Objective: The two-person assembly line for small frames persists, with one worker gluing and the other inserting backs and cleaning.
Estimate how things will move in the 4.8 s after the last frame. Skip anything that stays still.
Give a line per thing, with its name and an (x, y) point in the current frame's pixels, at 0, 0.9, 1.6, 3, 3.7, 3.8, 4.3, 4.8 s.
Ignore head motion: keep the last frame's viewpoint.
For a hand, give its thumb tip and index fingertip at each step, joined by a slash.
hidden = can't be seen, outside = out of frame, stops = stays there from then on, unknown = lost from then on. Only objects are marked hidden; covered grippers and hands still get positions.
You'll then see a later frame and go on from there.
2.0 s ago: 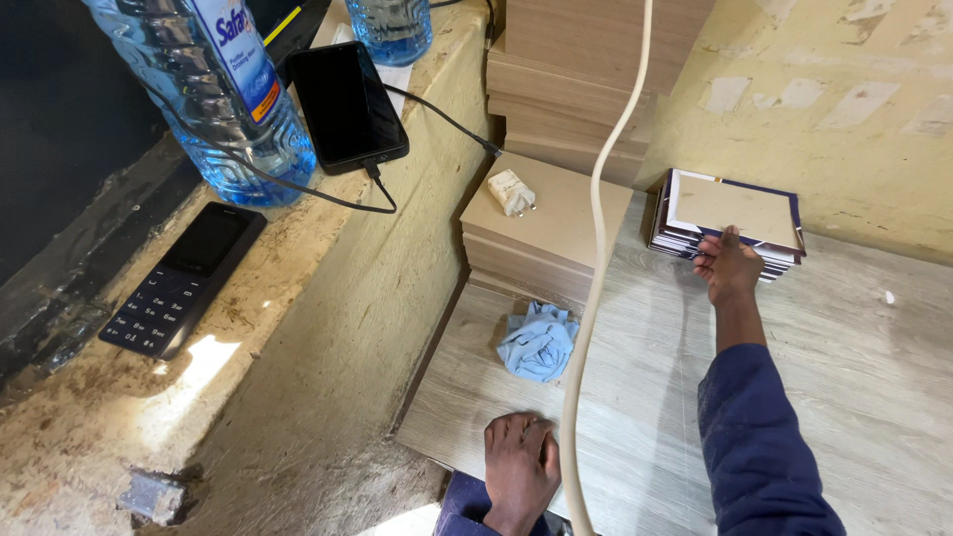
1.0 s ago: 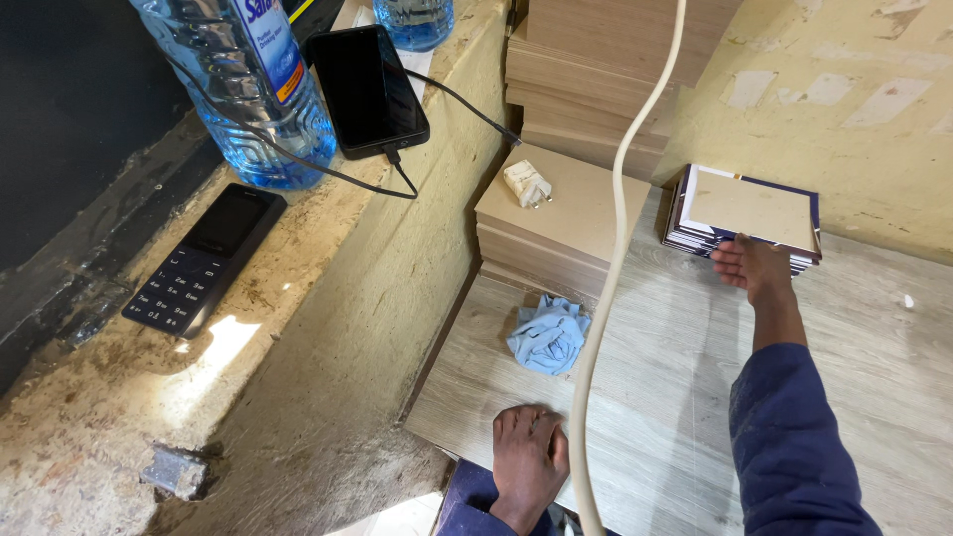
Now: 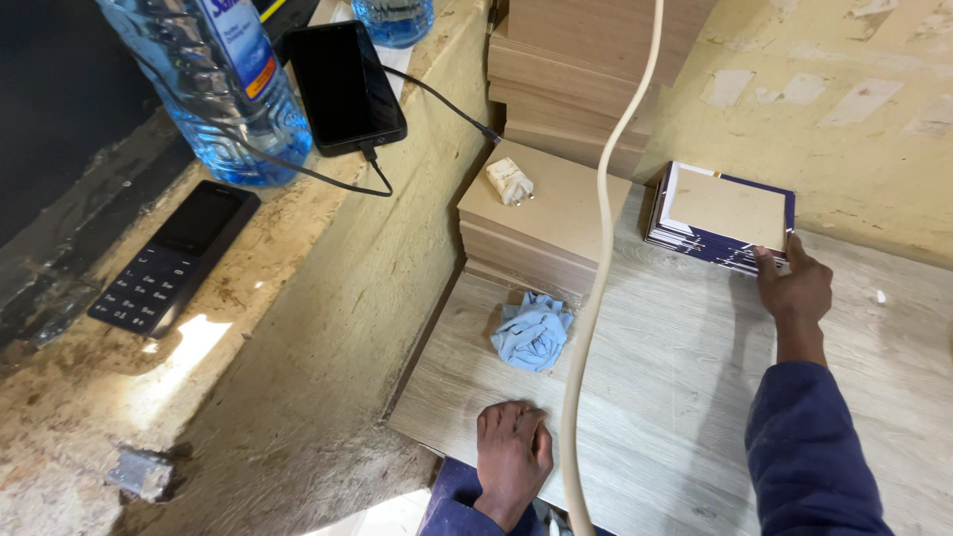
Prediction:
right hand: (756, 247)/(790, 237) (750, 252)/(780, 268) (767, 255)/(776, 255) (660, 220)/(681, 173) (661, 229)/(679, 179) (662, 229)/(680, 175) (663, 204)/(687, 184) outside/(594, 531)

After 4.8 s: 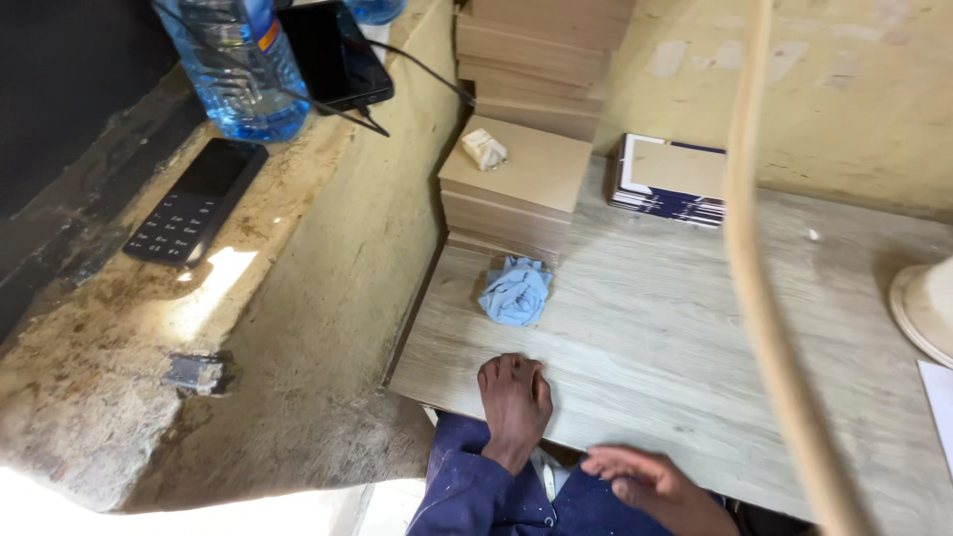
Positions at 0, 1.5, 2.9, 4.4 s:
cardboard panel with white and navy paper edges: hidden (798, 392) (591, 397) (588, 397)
light blue cloth: (515, 292) (515, 292) (515, 292) (571, 313)
left hand: (541, 387)/(540, 379) (730, 419)/(729, 410) (573, 388)/(570, 366) (573, 389)/(573, 355)
right hand: (616, 487)/(589, 464) (867, 528)/(818, 492) (586, 378)/(584, 372) (610, 363)/(607, 369)

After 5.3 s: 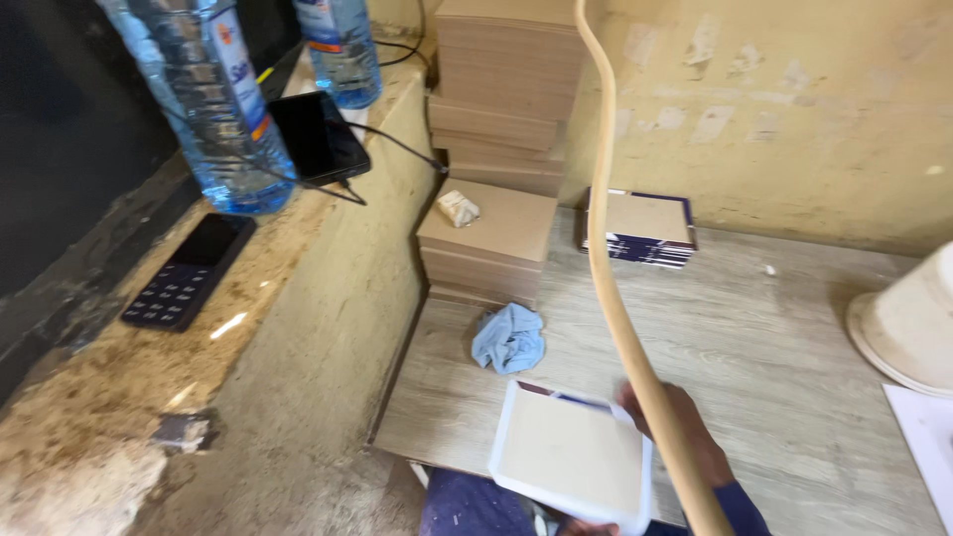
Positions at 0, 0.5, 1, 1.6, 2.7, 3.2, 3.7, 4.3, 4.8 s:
cardboard panel with white and navy paper edges: (572, 454) (616, 516) (574, 490) (572, 446) stops
right hand: (626, 412)/(624, 410) (672, 488)/(647, 471) (623, 477)/(643, 479) (573, 437)/(589, 403) (579, 440)/(606, 407) stops

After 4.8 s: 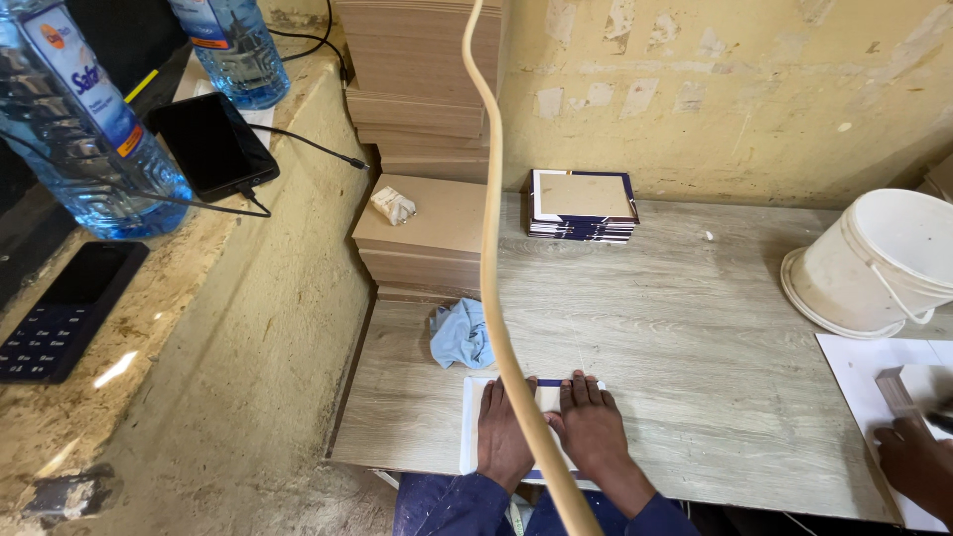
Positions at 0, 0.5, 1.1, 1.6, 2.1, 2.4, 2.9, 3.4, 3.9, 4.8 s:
cardboard panel with white and navy paper edges: (539, 432) (537, 432) (540, 432) (534, 423) (541, 463) (550, 462) (536, 474) (533, 476) (537, 478) (542, 480)
light blue cloth: (463, 333) (490, 345) (555, 342) (481, 318) (462, 325) stops
left hand: (541, 421)/(533, 385) (534, 424)/(531, 393) (526, 416)/(521, 389) (532, 422)/(527, 424) unknown
right hand: (548, 423)/(568, 389) (522, 376)/(517, 370) (584, 386)/(576, 388) (496, 381)/(495, 386) (544, 417)/(550, 409) (588, 410)/(583, 424) (588, 416)/(580, 405) (588, 424)/(578, 414) (586, 422)/(581, 419) (593, 421)/(588, 428)

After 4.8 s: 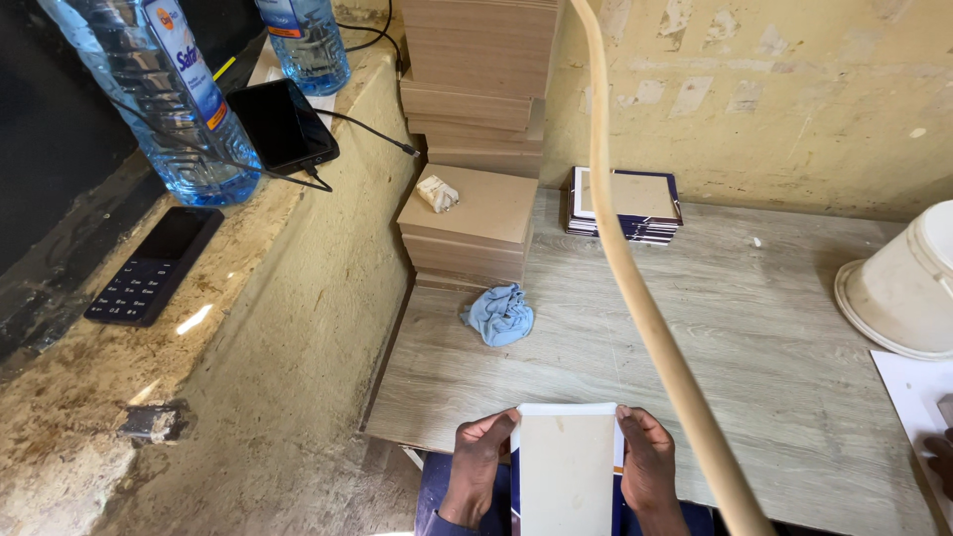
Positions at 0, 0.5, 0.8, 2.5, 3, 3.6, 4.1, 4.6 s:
cardboard panel with white and navy paper edges: (567, 473) (566, 441) (563, 443) (575, 457) (558, 480) (552, 484) (555, 516) outside
left hand: (519, 421)/(532, 427) (529, 366)/(536, 373) (532, 399)/(534, 371) (557, 491)/(551, 488) (511, 437)/(528, 426) (509, 429)/(509, 421) (521, 444)/(522, 434) (519, 473)/(524, 468)
right hand: (622, 421)/(617, 427) (602, 381)/(594, 373) (587, 410)/(581, 384) (574, 419)/(576, 417) (595, 421)/(594, 424) (606, 436)/(606, 421) (685, 535)/(664, 511) (858, 502)/(814, 503)

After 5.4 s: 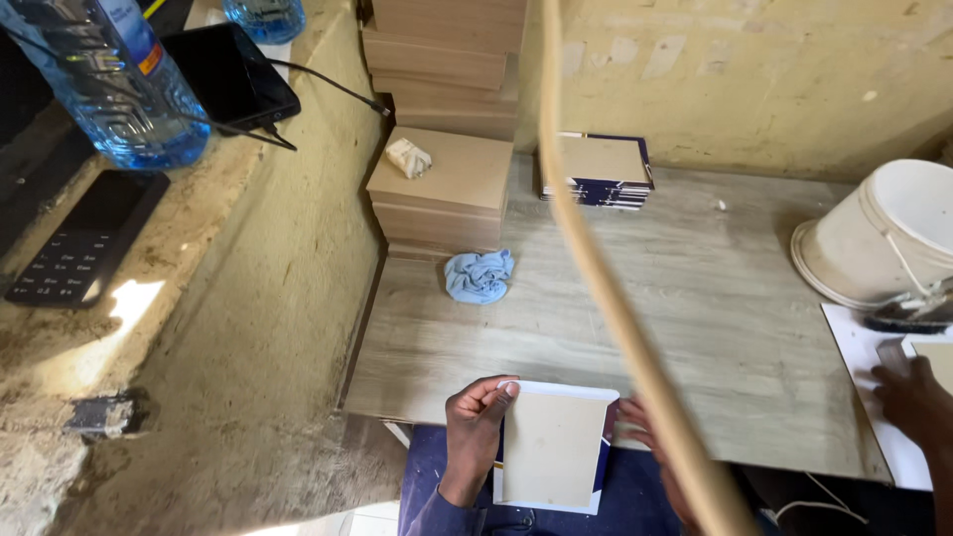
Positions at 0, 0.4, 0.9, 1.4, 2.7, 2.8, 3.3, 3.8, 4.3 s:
cardboard panel with white and navy paper edges: (554, 445) (547, 422) (544, 416) (567, 414) (541, 391) (540, 389) (543, 391) (543, 394) (539, 403)
light blue cloth: (478, 275) (478, 275) (478, 275) (478, 275) (478, 275) (478, 275) (566, 306) (565, 314) (524, 314)
left hand: (516, 395)/(520, 391) (507, 368)/(510, 362) (503, 367)/(508, 357) (523, 376)/(529, 378) (520, 348)/(522, 328) (534, 354)/(530, 322) (536, 359)/(532, 335) (533, 361)/(533, 337) (536, 363)/(531, 355)
right hand: (662, 431)/(637, 413) (602, 380)/(603, 368) (606, 377)/(598, 369) (622, 367)/(613, 364) (550, 364)/(559, 345) (552, 357)/(560, 351) (577, 342)/(578, 346) (565, 348)/(562, 343) (544, 339)/(536, 344)

